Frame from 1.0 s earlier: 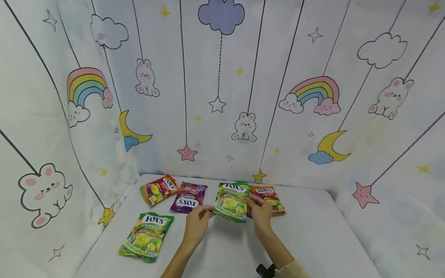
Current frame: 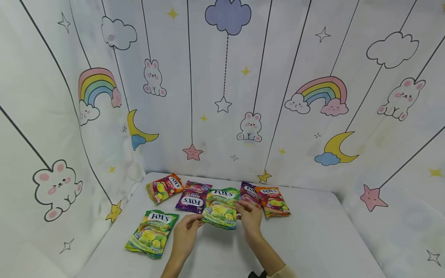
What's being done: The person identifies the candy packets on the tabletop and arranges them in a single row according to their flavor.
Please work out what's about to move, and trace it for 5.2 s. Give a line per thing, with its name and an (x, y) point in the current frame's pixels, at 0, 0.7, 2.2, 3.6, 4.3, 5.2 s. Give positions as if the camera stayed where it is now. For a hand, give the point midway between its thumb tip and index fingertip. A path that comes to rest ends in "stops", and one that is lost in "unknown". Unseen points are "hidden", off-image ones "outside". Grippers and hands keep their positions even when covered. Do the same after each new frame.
green Fox's candy packet: (221, 208) (210, 214) (190, 228) (187, 235) stops
left hand: (202, 218) (191, 225) (170, 242) (167, 247) (165, 244) (145, 222)
right hand: (238, 203) (228, 208) (207, 222) (203, 232) (206, 226) (189, 203)

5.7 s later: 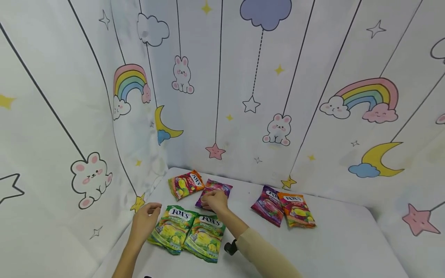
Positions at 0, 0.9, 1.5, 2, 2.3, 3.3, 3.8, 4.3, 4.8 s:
left hand: (161, 207) (165, 197) (169, 190) (171, 182) (172, 182) (168, 187) (166, 185) (167, 182) (169, 182)

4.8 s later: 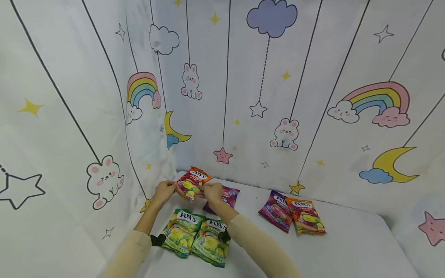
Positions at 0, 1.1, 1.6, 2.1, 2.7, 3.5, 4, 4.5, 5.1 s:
orange-red Fox's candy packet: (192, 184) (199, 186) (204, 189) (208, 192) (215, 196) (224, 202) (227, 208) (233, 217) (239, 226)
left hand: (177, 185) (182, 187) (186, 191) (189, 194) (195, 198) (205, 207) (209, 215) (215, 223) (223, 234)
right hand: (201, 187) (209, 188) (215, 191) (220, 194) (227, 199) (238, 205) (243, 211) (248, 218) (255, 228)

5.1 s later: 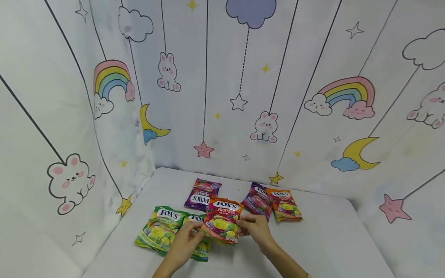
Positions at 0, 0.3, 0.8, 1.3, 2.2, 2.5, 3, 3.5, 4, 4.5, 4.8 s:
orange-red Fox's candy packet: (222, 220) (226, 226) (230, 234) (233, 241) (233, 243) (234, 243) (242, 242) stops
left hand: (206, 230) (209, 236) (212, 244) (214, 250) (215, 252) (215, 251) (215, 250) (215, 246) (226, 230) (236, 223) (242, 220)
right hand: (238, 221) (241, 226) (243, 232) (244, 238) (244, 243) (245, 245) (246, 248) (253, 245) (276, 225) (287, 220) (292, 217)

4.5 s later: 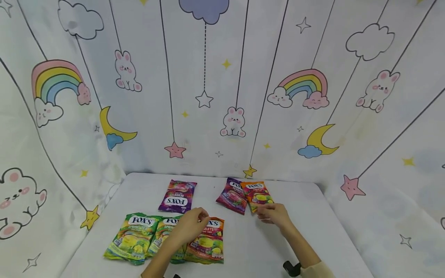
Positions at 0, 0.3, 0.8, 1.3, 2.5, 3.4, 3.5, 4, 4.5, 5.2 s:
left hand: (211, 220) (217, 216) (226, 211) (231, 207) (248, 203) (254, 202) (255, 202) (257, 202) (253, 197) (245, 192)
right hand: (261, 210) (265, 207) (270, 201) (273, 198) (275, 195) (273, 195) (273, 195) (272, 195) (272, 195) (268, 192)

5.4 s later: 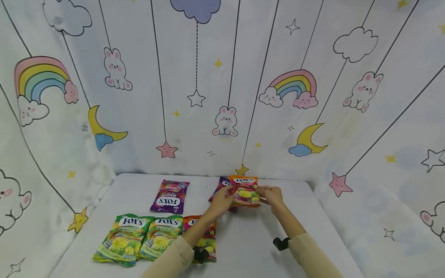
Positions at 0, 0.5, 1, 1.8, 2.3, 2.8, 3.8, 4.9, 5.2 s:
orange-red Fox's candy packet: (245, 192) (242, 193) (240, 195) (239, 205) (238, 214) (238, 223) (233, 234) stops
left hand: (235, 191) (232, 192) (229, 194) (228, 205) (228, 213) (227, 222) (225, 233) (220, 229) (217, 220)
right hand: (259, 190) (257, 191) (255, 193) (255, 203) (254, 212) (253, 221) (249, 231) (250, 227) (250, 218)

